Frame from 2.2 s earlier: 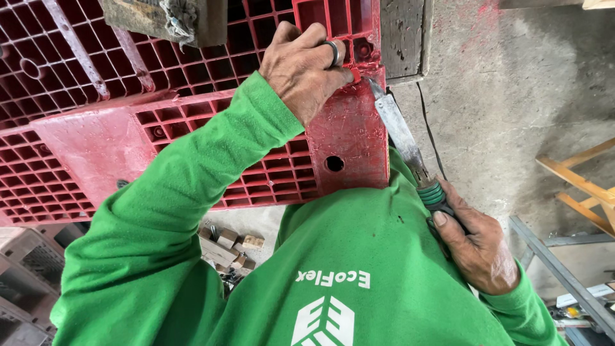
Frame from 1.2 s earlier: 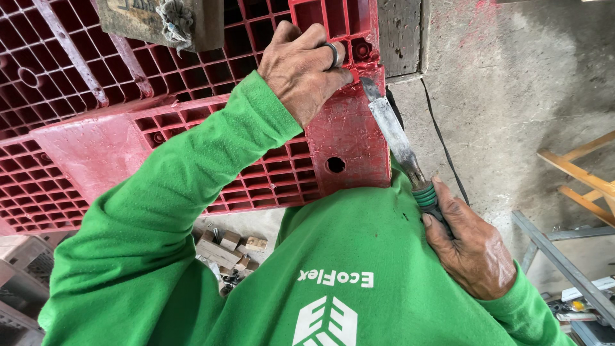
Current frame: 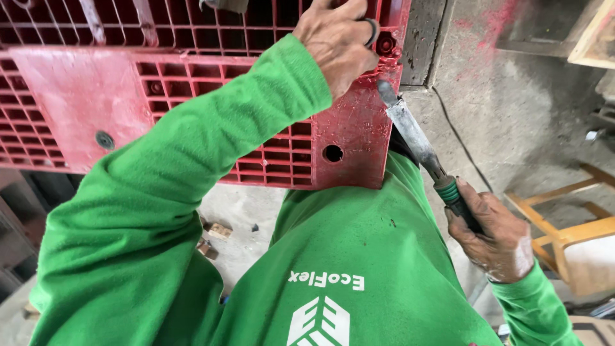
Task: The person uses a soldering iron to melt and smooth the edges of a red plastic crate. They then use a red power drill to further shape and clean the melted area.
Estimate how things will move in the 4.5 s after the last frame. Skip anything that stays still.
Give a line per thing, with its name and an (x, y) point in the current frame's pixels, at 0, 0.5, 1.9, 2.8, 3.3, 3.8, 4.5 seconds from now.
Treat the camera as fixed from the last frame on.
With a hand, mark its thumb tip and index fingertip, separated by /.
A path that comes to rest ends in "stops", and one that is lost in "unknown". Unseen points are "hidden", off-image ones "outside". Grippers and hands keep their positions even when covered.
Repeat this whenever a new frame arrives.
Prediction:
soldering iron with green and black handle: (430, 161) (459, 129) (488, 82) (481, 94) (472, 107) (484, 105) (503, 60)
left hand: (352, 71)/(360, 63) (363, 50)/(361, 42) (345, 51)/(348, 40) (353, 50)/(365, 41) (356, 52)/(365, 40) (357, 46)/(366, 35) (350, 51)/(352, 45)
right hand: (451, 214)/(461, 179) (509, 163)/(494, 134) (551, 93)/(520, 74) (540, 119)/(506, 90) (531, 135)/(502, 104) (541, 134)/(513, 102) (583, 75)/(539, 37)

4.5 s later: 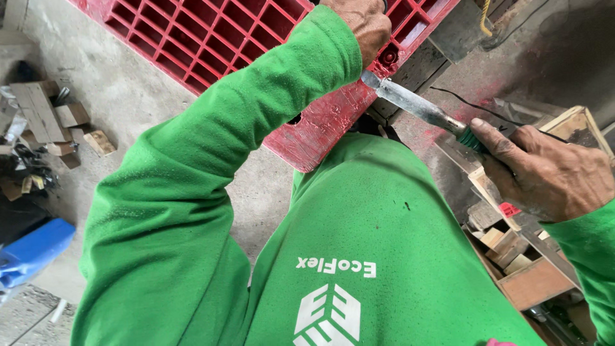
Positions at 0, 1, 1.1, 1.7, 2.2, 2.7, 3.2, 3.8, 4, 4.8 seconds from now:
soldering iron with green and black handle: (452, 126) (447, 126) (448, 132) (446, 135) (450, 130) (461, 116) (462, 113) (442, 147) (442, 147) (436, 132)
left hand: (361, 43)/(366, 39) (361, 41)/(364, 43) (360, 41)/(364, 44) (362, 53)/(362, 62) (345, 69)/(355, 66) (355, 74)/(360, 69) (350, 73)/(357, 72) (342, 75)/(349, 73) (347, 71)/(355, 71) (318, 58)/(334, 36)
right hand: (486, 166)/(479, 124) (486, 161)/(474, 125) (482, 170)/(472, 134) (478, 171)/(468, 135) (483, 165)/(473, 125) (507, 152)/(488, 113) (505, 146)/(490, 108) (475, 187)/(469, 151) (473, 194)/(469, 155) (464, 176)/(466, 138)

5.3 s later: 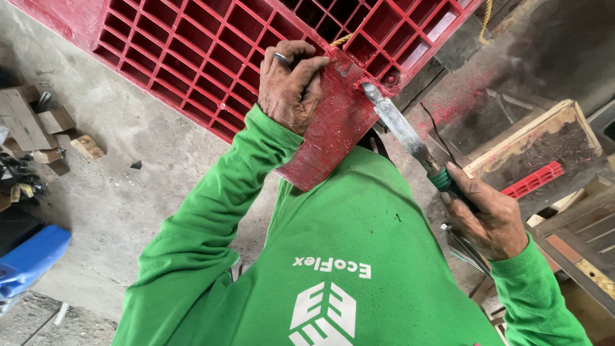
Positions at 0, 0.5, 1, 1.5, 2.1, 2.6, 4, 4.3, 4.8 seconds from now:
soldering iron with green and black handle: (425, 158) (406, 168) (388, 172) (388, 182) (449, 172) outside hidden hidden hidden
left hand: (314, 79)/(324, 60) (313, 82)/(325, 64) (294, 80)/(309, 58) (292, 61)/(303, 45) (290, 63)/(301, 47) (307, 15)/(301, 3) outside unknown
right hand: (450, 199)/(453, 166) (418, 213)/(428, 176) (390, 216)/(405, 185) (375, 235)/(374, 207) (409, 216)/(420, 188) outside outside unknown

